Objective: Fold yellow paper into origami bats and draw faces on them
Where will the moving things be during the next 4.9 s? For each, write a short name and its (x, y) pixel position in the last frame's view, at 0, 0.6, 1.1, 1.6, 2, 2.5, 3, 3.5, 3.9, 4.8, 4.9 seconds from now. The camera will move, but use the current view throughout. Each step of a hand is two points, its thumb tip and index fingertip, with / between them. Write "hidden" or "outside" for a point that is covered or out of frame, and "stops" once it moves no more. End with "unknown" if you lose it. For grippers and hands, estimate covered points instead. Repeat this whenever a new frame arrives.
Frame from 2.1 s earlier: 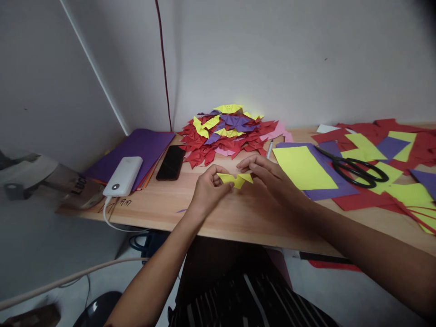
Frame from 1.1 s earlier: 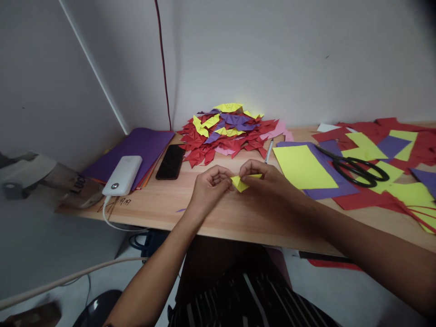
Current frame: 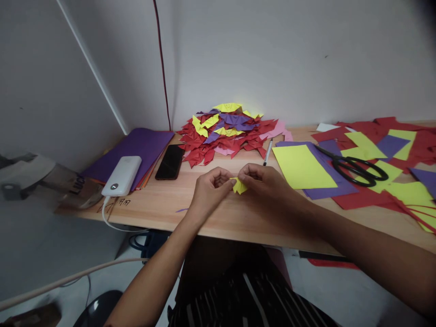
folded yellow origami paper: (240, 186) (239, 183) (236, 172) (237, 178) (241, 180) (241, 176) (237, 173) (237, 170) stops
left hand: (236, 181)/(232, 180) (235, 183)/(232, 182) (228, 179)/(234, 181) (235, 185)/(240, 186) (238, 187)/(242, 187) (238, 185)/(243, 181) (236, 185)/(243, 183) (237, 181)/(242, 180) (235, 176)/(233, 179) (234, 177)/(230, 181) (234, 176)/(229, 178)
right hand: (241, 177)/(242, 183) (240, 178)/(242, 182) (248, 171)/(251, 179) (242, 179)/(242, 183) (244, 176)/(243, 184) (245, 174)/(245, 177) (241, 176)/(241, 178) (244, 174)/(243, 177) (245, 176)/(244, 177) (237, 178)/(243, 181) (237, 178)/(243, 181)

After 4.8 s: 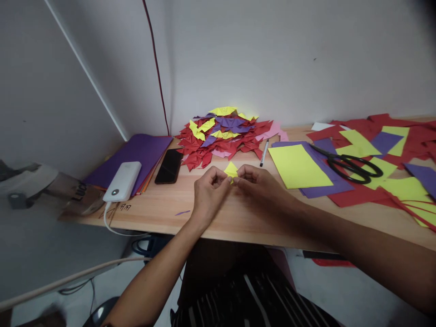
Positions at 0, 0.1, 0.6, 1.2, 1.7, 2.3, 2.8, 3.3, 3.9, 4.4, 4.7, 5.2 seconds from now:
left hand: (230, 179)/(227, 183) (230, 178)/(226, 180) (233, 181)/(228, 190) (232, 182)/(227, 193) (235, 184)/(230, 194) (228, 179)/(226, 187) (230, 179)/(234, 188) (233, 185)/(236, 190) (231, 184)/(233, 191) (230, 183)/(229, 191) stops

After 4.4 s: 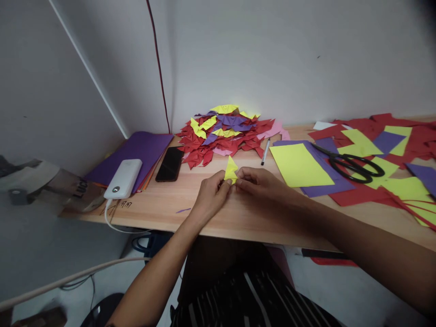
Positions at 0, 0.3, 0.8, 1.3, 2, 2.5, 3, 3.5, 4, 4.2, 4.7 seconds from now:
left hand: (231, 181)/(231, 189) (231, 181)/(226, 190) (231, 181)/(228, 190) (233, 180)/(229, 191) (231, 179)/(227, 190) (230, 179)/(228, 186) (230, 181)/(226, 177) (230, 182)/(227, 178) (230, 181)/(225, 177) (231, 181)/(226, 178) (231, 182)/(231, 181)

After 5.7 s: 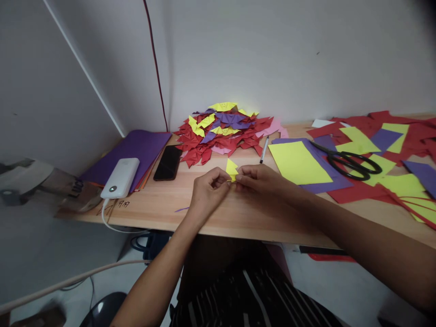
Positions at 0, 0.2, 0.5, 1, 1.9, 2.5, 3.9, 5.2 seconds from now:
left hand: (230, 184)/(230, 184) (229, 183)/(229, 181) (229, 183)/(228, 180) (229, 183)/(226, 182) (228, 184)/(231, 181) (228, 176)/(225, 176) (228, 176)/(225, 181) (230, 182)/(228, 185)

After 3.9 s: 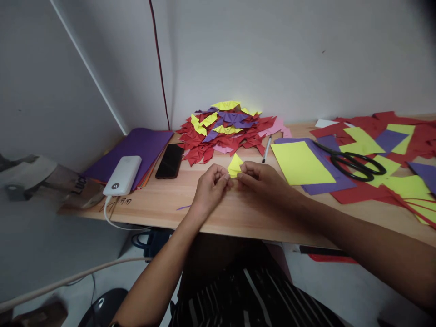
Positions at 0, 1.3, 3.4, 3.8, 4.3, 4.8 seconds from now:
folded yellow origami paper: (235, 166) (234, 169) (234, 170) (234, 171) (233, 171) (244, 157)
left hand: (230, 175)/(227, 179) (232, 180)/(230, 184) (184, 154)/(186, 138) (182, 155)/(169, 144) (181, 158)/(170, 152) (228, 160)/(225, 159)
right hand: (241, 178)/(246, 182) (239, 180)/(241, 186) (237, 179)/(244, 187) (237, 179)/(244, 187) (237, 180)/(243, 189) (244, 168)/(250, 176)

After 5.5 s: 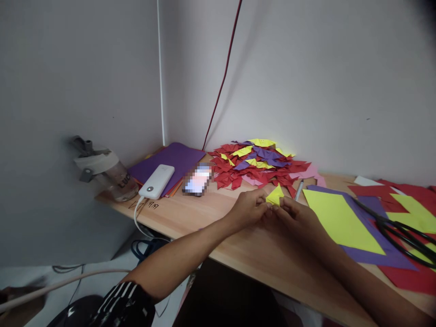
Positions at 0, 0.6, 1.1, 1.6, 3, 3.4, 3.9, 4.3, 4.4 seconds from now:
right hand: (274, 207)/(282, 217) (273, 205)/(276, 215) (273, 205)/(277, 215) (272, 206)/(275, 215) (297, 194)/(290, 191) (286, 199)/(280, 193) (285, 198)/(281, 194) (281, 201)/(277, 197) (280, 200)/(277, 198)

